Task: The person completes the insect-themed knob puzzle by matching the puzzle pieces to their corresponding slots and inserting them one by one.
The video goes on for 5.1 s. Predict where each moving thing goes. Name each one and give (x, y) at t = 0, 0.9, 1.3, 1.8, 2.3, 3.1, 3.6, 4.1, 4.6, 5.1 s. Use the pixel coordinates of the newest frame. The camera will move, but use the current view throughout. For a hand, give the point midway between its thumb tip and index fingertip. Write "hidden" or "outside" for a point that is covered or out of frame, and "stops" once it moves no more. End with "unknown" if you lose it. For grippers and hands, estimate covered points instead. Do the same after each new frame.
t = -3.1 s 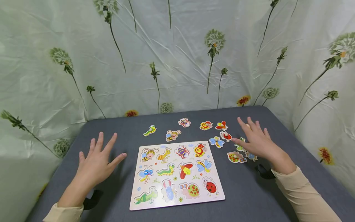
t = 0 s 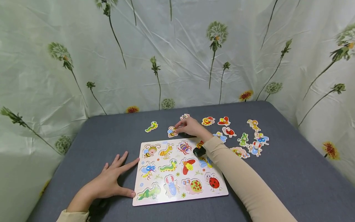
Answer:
blue-winged bee puzzle piece: (174, 131) (172, 132) (172, 131) (172, 131) (169, 132) (161, 137) (155, 143) (151, 148) (149, 151) (148, 151)
right hand: (173, 131) (171, 133) (171, 132) (171, 132) (168, 133) (160, 139) (154, 144) (150, 148) (148, 152) (146, 152)

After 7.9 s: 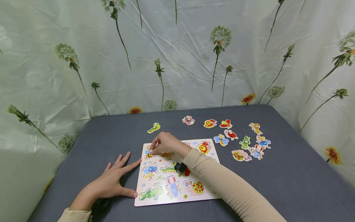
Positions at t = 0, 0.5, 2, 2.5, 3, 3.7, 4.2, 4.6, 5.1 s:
right hand: (149, 154) (151, 150) (187, 128) (203, 123) (213, 119) (232, 115) (243, 118) (251, 122) (255, 127)

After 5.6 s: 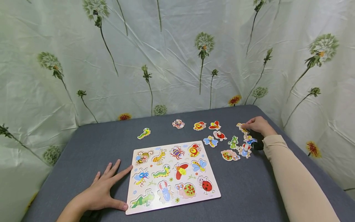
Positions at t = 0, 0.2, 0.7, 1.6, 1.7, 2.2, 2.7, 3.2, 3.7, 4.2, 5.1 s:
orange striped ant puzzle piece: (243, 128) (243, 128) (242, 127) (234, 127) (234, 127) (233, 128) (232, 127) (225, 126) (216, 125) (208, 127) (193, 133)
right hand: (244, 128) (244, 129) (243, 129) (234, 127) (233, 127) (233, 128) (232, 127) (225, 125) (217, 125) (209, 126) (192, 132)

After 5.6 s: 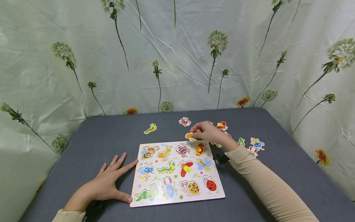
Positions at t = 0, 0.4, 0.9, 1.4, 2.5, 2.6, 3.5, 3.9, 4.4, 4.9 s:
orange striped ant puzzle piece: (191, 136) (184, 140) (177, 144) (170, 148) (163, 155) stops
right hand: (189, 136) (182, 139) (174, 142) (168, 147) (161, 155) (161, 155) (161, 156) (161, 156) (161, 155) (163, 151)

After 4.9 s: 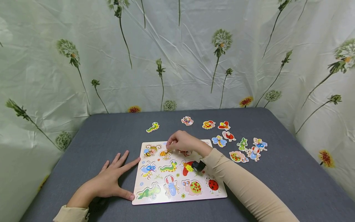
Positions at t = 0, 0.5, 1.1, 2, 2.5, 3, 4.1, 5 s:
right hand: (165, 150) (169, 142) (176, 132) (184, 121) (186, 121) (186, 123) stops

